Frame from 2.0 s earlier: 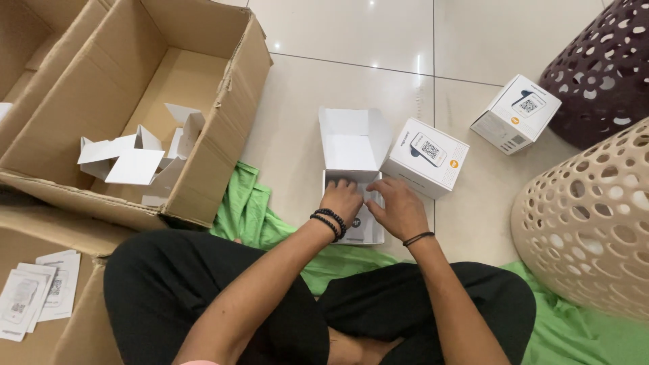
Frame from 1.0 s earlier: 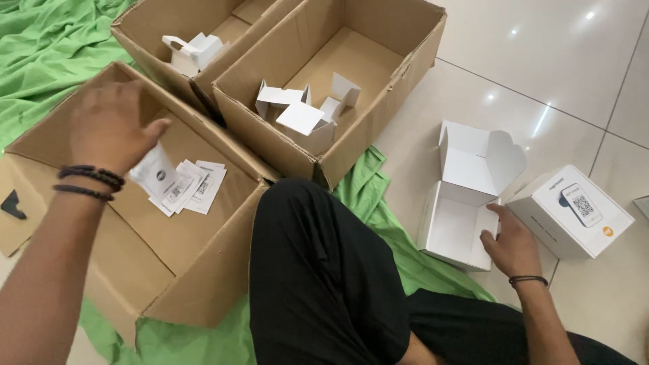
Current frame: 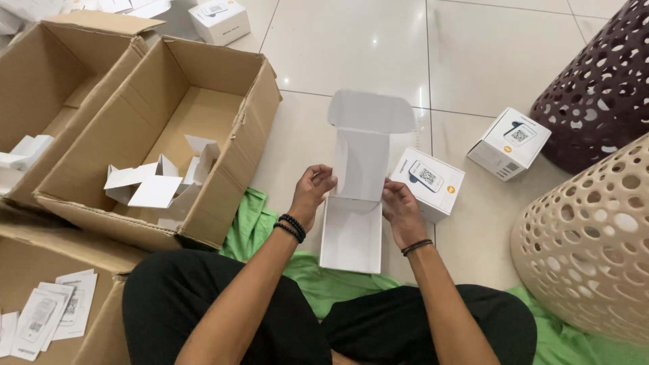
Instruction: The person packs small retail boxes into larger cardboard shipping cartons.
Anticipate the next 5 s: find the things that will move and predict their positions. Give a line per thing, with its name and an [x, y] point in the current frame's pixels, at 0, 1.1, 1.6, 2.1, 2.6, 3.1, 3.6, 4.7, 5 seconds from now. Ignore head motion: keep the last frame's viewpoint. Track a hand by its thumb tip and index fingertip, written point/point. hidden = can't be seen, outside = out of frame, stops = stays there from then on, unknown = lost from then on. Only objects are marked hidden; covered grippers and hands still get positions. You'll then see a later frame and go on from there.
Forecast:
white retail box: [355, 211] [240, 103] hidden hidden hidden hidden hidden hidden hidden
white retail box: [428, 182] [428, 182] [428, 182] [421, 180] [353, 180] [349, 190] [358, 222] [356, 200] [373, 193]
left hand: [332, 177]/[327, 174] [175, 92]/[192, 84] [282, 130]/[287, 133] [407, 185]/[387, 159] [342, 181]/[330, 167] [328, 174]/[332, 181] [342, 204]/[350, 191] [294, 164]/[315, 169] [332, 176]/[329, 156]
right hand: [386, 191]/[386, 188] [412, 195]/[388, 201] [387, 201]/[376, 203] [440, 193]/[451, 186] [369, 205]/[380, 190] [366, 222]/[381, 178] [370, 215]/[398, 182] [405, 203]/[391, 192] [380, 205]/[375, 187]

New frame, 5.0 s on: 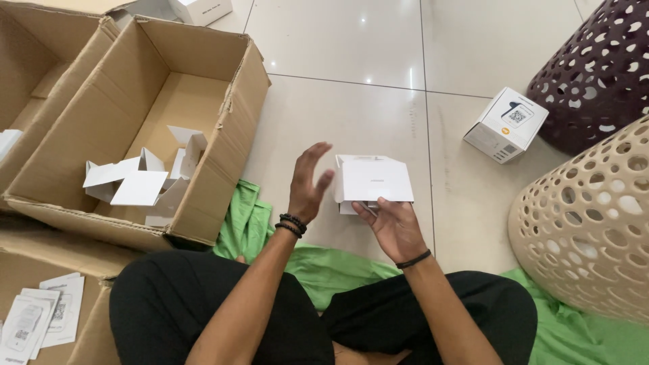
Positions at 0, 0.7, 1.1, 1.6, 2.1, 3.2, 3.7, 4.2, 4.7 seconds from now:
white retail box: [373, 185] [365, 188] [351, 199] [351, 198] [347, 199] [354, 199] [346, 199] [346, 199] [351, 197]
white cardboard tray insert: hidden [359, 193] [348, 218] [353, 215] [357, 209] [166, 145] stops
small folded cardboard insert: hidden hidden hidden hidden hidden [354, 205] [331, 187] outside outside
left hand: [330, 168]/[325, 146] [339, 147]/[339, 146] [345, 161]/[313, 114] [334, 185]/[351, 160] [344, 222]/[351, 186] [330, 217]/[330, 178] [334, 211]/[312, 152] [102, 117]/[12, 53] [344, 201]/[345, 201]
right hand: [381, 198]/[375, 178] [365, 221]/[366, 203] [358, 235]/[356, 211] [361, 225]/[360, 204] [373, 211]/[383, 190] [355, 233]/[356, 231] [346, 214]/[340, 212] [357, 211]/[358, 202] [363, 232]/[358, 225]

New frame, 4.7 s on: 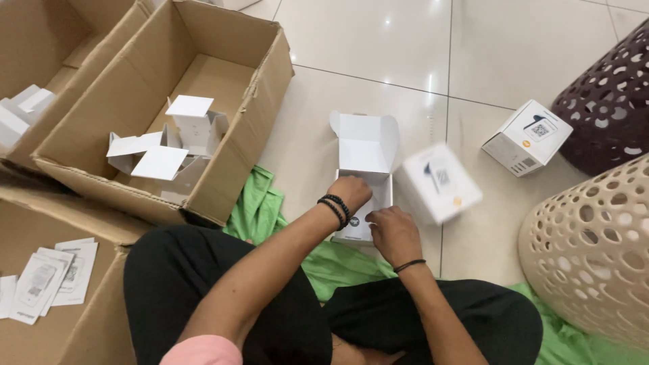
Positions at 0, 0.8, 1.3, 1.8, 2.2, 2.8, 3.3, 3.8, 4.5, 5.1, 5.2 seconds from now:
white retail box: [365, 191] [362, 192] [361, 192] [361, 192] [358, 188] [382, 181] [364, 217] [352, 221] hidden hidden hidden
white retail box: [438, 184] [438, 184] [438, 184] [438, 184] [438, 184] [438, 184] [438, 184] [438, 184] [438, 184] [386, 191] [374, 182]
paper leaflets with round logo: [356, 221] [365, 200] [0, 205] [58, 316] stops
left hand: [356, 195]/[356, 196] [354, 200]/[356, 189] outside [237, 167]/[227, 139] [334, 151]/[331, 147] [354, 163]/[354, 143] [343, 180]/[343, 164] [357, 189]/[346, 161] [398, 173]/[392, 161] [372, 176]/[354, 160] [352, 164]/[341, 159]
right hand: [373, 226]/[368, 220] [361, 226]/[363, 223] [358, 228]/[359, 216] [356, 223]/[358, 215] [381, 193]/[393, 174] [431, 167]/[422, 173] [392, 196]/[394, 187] [411, 186]/[402, 180] [455, 184]/[448, 181] [423, 191]/[427, 167] [397, 198]/[408, 164]

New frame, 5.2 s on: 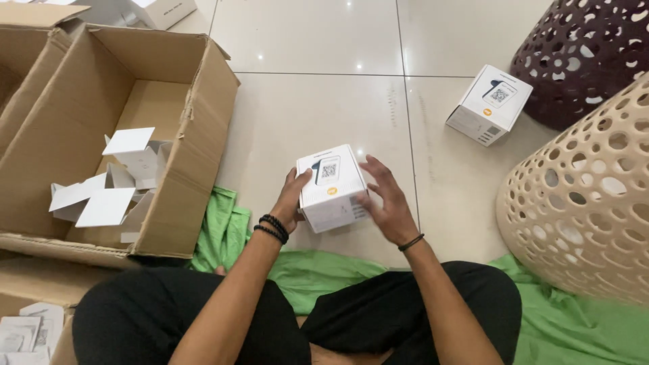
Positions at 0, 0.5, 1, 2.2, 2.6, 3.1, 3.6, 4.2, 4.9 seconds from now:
white retail box: [333, 187] [312, 192] [329, 208] [335, 203] [340, 201] [317, 219] [310, 218] [310, 218] [324, 202]
white cardboard tray insert: hidden hidden hidden [329, 236] [339, 228] [330, 237] [338, 236] [337, 217] [112, 135]
left hand: [311, 170]/[304, 165] [296, 169]/[299, 162] [320, 183]/[314, 161] [308, 180]/[318, 173] [319, 190]/[318, 181] [295, 206]/[293, 191] [320, 211]/[315, 181] [314, 253]/[316, 200] [210, 202]/[201, 156]
right hand: [357, 200]/[364, 163] [340, 226]/[327, 198] [359, 206]/[363, 188] [364, 177]/[338, 168] [330, 240]/[336, 203] [328, 251]/[318, 204] [330, 229]/[324, 201] [366, 190]/[356, 179] [346, 201]/[361, 179]

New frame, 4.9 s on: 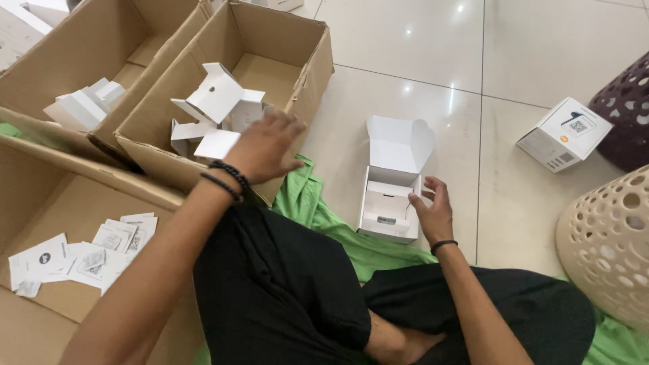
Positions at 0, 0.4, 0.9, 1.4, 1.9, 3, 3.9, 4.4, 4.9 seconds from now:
white retail box: [392, 191] [387, 192] [387, 192] [387, 192] [387, 192] [365, 212] [366, 211] [358, 211] [360, 219]
small folded cardboard insert: [388, 202] [388, 202] [388, 202] [388, 202] [388, 202] [367, 214] [150, 75] stops
paper leaflets with QR code: [385, 223] [385, 223] [385, 223] [385, 223] [385, 223] [385, 223] [385, 223] [361, 238] [361, 215]
left hand: [300, 166]/[302, 124] [336, 204]/[339, 196] [335, 219]/[351, 172] [341, 198]/[345, 185] [357, 192]/[355, 189] [371, 243]/[369, 236] [340, 186]/[345, 173] [355, 238]/[358, 212] [364, 218]/[363, 200]
right hand: [410, 196]/[427, 179] [420, 197]/[432, 190] [409, 189]/[421, 170] [413, 214]/[414, 194] [418, 214]/[418, 203] [385, 248]/[386, 236] [393, 248]/[392, 232] [390, 250]/[388, 242] [380, 240]/[388, 220]

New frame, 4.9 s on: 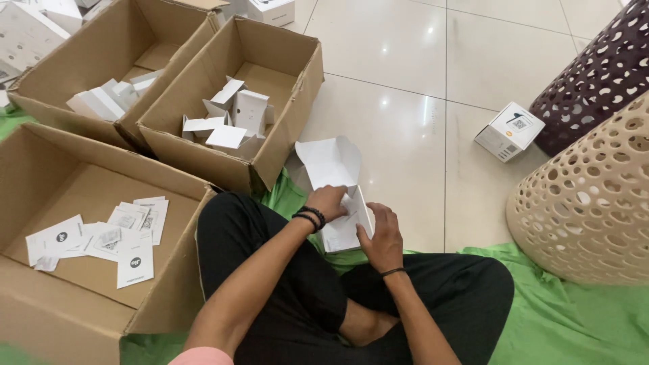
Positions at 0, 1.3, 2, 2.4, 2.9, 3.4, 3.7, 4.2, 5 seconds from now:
white retail box: [341, 208] [328, 202] [357, 218] [363, 214] [366, 215] [356, 243] [356, 231] outside hidden
white retail box: [509, 131] [509, 131] [509, 131] [509, 131] [509, 131] [509, 131] [509, 131] [509, 131] [514, 112]
paper leaflets with QR code: [343, 211] [106, 213] [106, 213] [106, 213] [106, 213] [106, 213] [106, 213] [106, 213] hidden
left hand: [345, 211]/[344, 195] [274, 181]/[274, 163] [339, 188]/[344, 193] [339, 197]/[341, 188] [346, 222]/[334, 183] [345, 207]/[333, 201] [347, 205]/[343, 195] outside/[166, 3] [488, 150]/[491, 135]
right hand: [359, 226]/[366, 208] [338, 185]/[342, 172] [411, 202]/[389, 211] [392, 203]/[391, 185] [389, 207]/[385, 195] [381, 217]/[382, 211] [391, 210]/[384, 204] [408, 203]/[399, 201] [497, 156]/[495, 155]

